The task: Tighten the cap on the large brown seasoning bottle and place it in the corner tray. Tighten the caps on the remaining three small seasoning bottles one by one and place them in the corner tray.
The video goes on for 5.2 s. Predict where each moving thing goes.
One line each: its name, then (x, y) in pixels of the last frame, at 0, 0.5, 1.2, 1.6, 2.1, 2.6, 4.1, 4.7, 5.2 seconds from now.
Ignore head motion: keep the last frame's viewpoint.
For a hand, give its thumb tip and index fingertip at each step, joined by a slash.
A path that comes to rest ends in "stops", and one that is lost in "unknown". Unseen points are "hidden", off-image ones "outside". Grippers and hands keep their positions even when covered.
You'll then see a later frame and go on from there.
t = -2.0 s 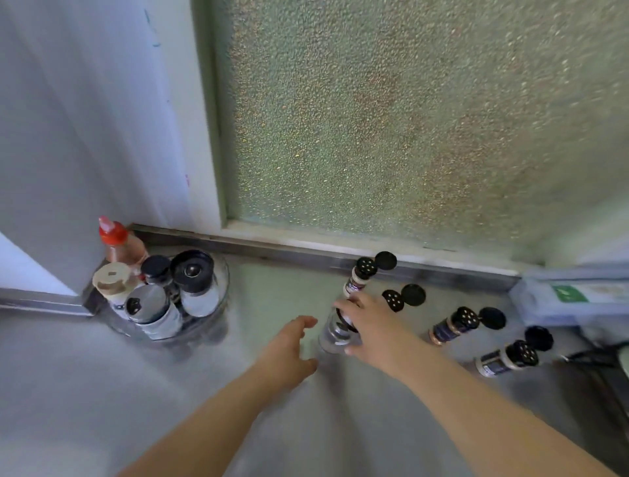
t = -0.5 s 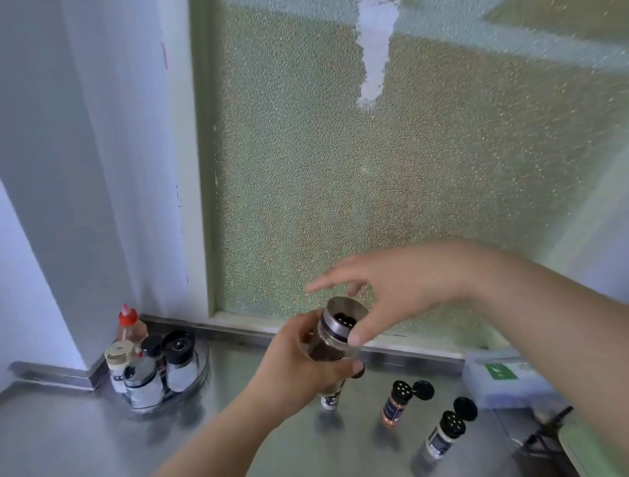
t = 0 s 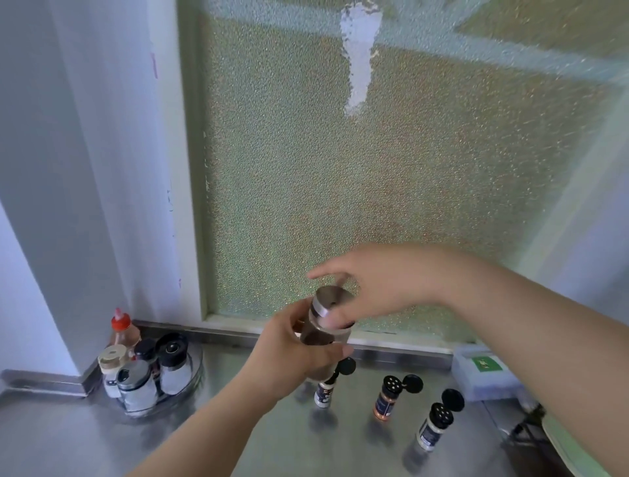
large brown seasoning bottle with steel cap: (325, 327) (321, 330) (302, 308) (280, 312) (240, 317) (240, 311) (185, 290) (151, 327) (144, 329)
left hand: (350, 349)/(337, 317) (349, 355)/(335, 319) (326, 337)/(312, 312) (305, 340)/(289, 315) (264, 332)/(255, 305) (260, 338)/(243, 318) (172, 300)/(161, 272) (62, 325)/(63, 308) (170, 317)/(175, 302)
right hand: (310, 320)/(300, 279) (302, 313)/(305, 287) (278, 302)/(309, 286) (248, 303)/(284, 281) (219, 314)/(219, 285) (207, 300)/(245, 281) (177, 296)/(184, 277) (151, 335)/(145, 309) (210, 324)/(207, 302)

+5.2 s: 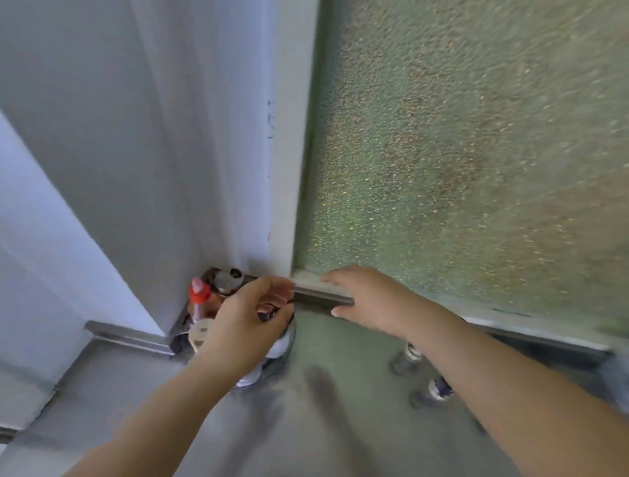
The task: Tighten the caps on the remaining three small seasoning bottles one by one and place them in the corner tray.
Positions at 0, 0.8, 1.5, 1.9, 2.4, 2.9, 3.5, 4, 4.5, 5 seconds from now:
small black-capped shaker with blue label: (440, 388) (452, 386) (515, 374) (539, 361) (543, 343) (385, 359) (253, 284) (255, 302) stops
small black-capped shaker with beige powder and red-brown label: (413, 352) (413, 352) (413, 352) (413, 352) (413, 352) (413, 352) (413, 352) (413, 352) (413, 352) (430, 337)
left hand: (289, 309)/(299, 294) (462, 414)/(453, 379) (554, 416)/(543, 379) (553, 390)/(568, 366) (571, 384)/(592, 378) (408, 395)/(388, 345) (203, 328)/(207, 319) (225, 321)/(230, 305) (402, 345)/(400, 323) (447, 352)/(436, 332)
right hand: (330, 309)/(320, 274) (467, 399)/(452, 357) (568, 411)/(548, 329) (583, 393)/(569, 309) (575, 354)/(548, 298) (392, 371)/(389, 340) (254, 281)/(261, 276) (247, 299)/(253, 293) (467, 327)/(486, 303) (458, 328)/(462, 324)

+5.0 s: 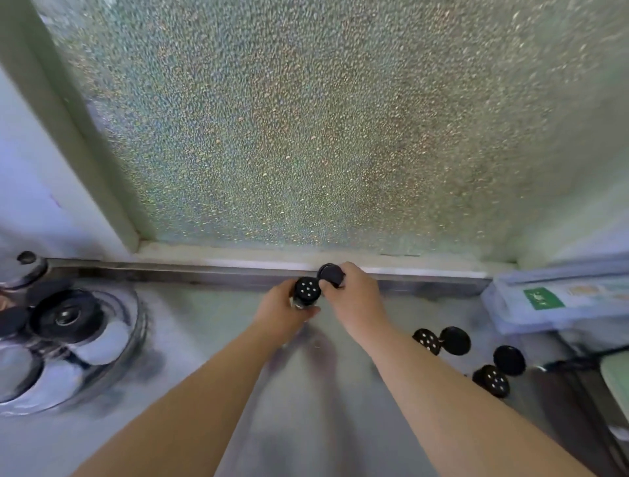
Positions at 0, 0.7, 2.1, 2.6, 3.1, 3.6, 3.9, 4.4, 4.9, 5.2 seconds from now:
small black-capped shaker with beige powder and red-brown label: (305, 294) (319, 315) (311, 472) outside hidden outside outside outside (322, 468) (323, 457)
left hand: (317, 308)/(309, 287) (368, 344)/(362, 291) outside unknown
right hand: (324, 279)/(330, 274) (314, 305)/(272, 214) unknown

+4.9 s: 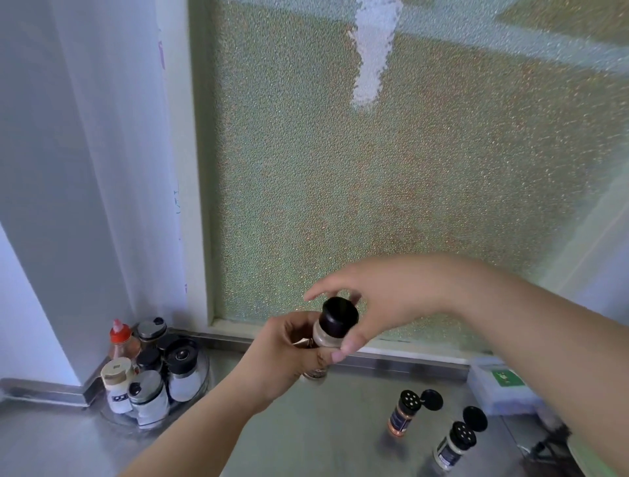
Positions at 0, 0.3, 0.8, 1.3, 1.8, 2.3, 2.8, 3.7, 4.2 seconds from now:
small black-capped shaker with beige powder and red-brown label: (327, 337) (328, 348) (327, 340) (325, 339) (334, 275) (339, 295) (342, 297) (330, 324) (246, 313)
left hand: (348, 359)/(343, 342) (349, 367)/(339, 354) (346, 355)/(343, 345) (331, 349)/(347, 332) (354, 287)/(349, 269) (360, 298)/(352, 280) (364, 295)/(357, 285) (349, 324)/(345, 309) (263, 341)/(244, 297)
right hand: (327, 347)/(307, 306) (320, 337)/(331, 322) (327, 347)/(306, 305) (343, 327)/(303, 313) (326, 257)/(316, 240) (312, 256)/(364, 272) (314, 242)/(359, 271) (303, 280)/(318, 280) (240, 319)/(235, 299)

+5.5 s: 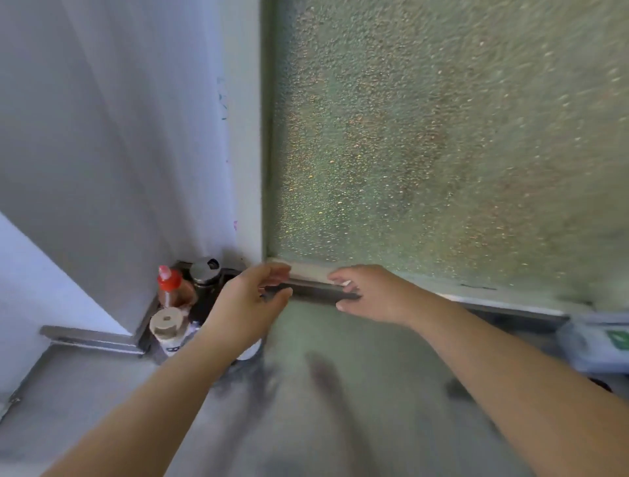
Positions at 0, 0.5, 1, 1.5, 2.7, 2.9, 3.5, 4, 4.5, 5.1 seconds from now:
small black-capped shaker with orange powder: (519, 387) (519, 387) (518, 380) (602, 347) (464, 373) (372, 351) (239, 264) (239, 277) stops
left hand: (288, 292)/(292, 272) (530, 409)/(519, 369) (537, 396)/(525, 378) (625, 335)/(612, 311) (493, 399)/(466, 374) (390, 378)/(368, 337) (173, 314)/(170, 298) (199, 297)/(200, 275) (411, 280)/(411, 254) (610, 448)/(588, 395)
right hand: (335, 305)/(325, 274) outside/(617, 384) outside outside (471, 398)/(454, 348) (361, 362)/(358, 330) (238, 267)/(236, 257) (245, 278)/(233, 257) (444, 282)/(433, 257) outside

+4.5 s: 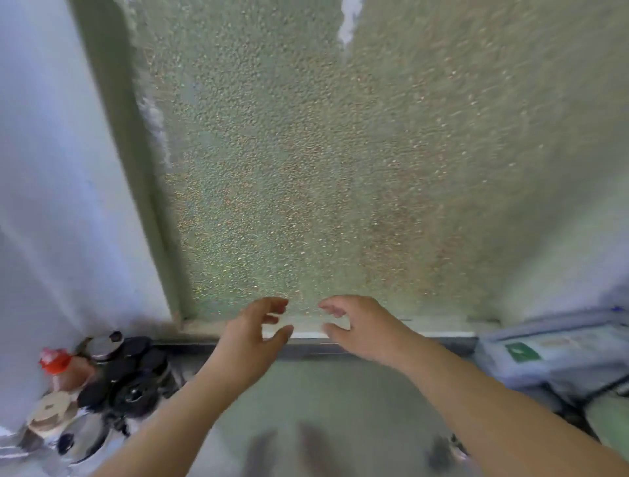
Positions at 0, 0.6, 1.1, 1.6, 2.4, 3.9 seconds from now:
small black-capped shaker with pale powder and dark label: (459, 447) (459, 447) (472, 428) (447, 356) (238, 416) (177, 390)
wide jar of white seasoning with black lid: (138, 401) (138, 401) (138, 401) (138, 401) (138, 401) (122, 421)
left hand: (289, 325)/(289, 300) (504, 462)/(483, 410) (515, 448)/(509, 424) (532, 379)/(505, 366) (247, 466)/(245, 444) (114, 425)/(112, 379)
right hand: (321, 323)/(315, 300) (541, 442)/(535, 406) (515, 430)/(509, 389) (548, 375)/(495, 316) (211, 462)/(202, 400) (159, 399)/(156, 373)

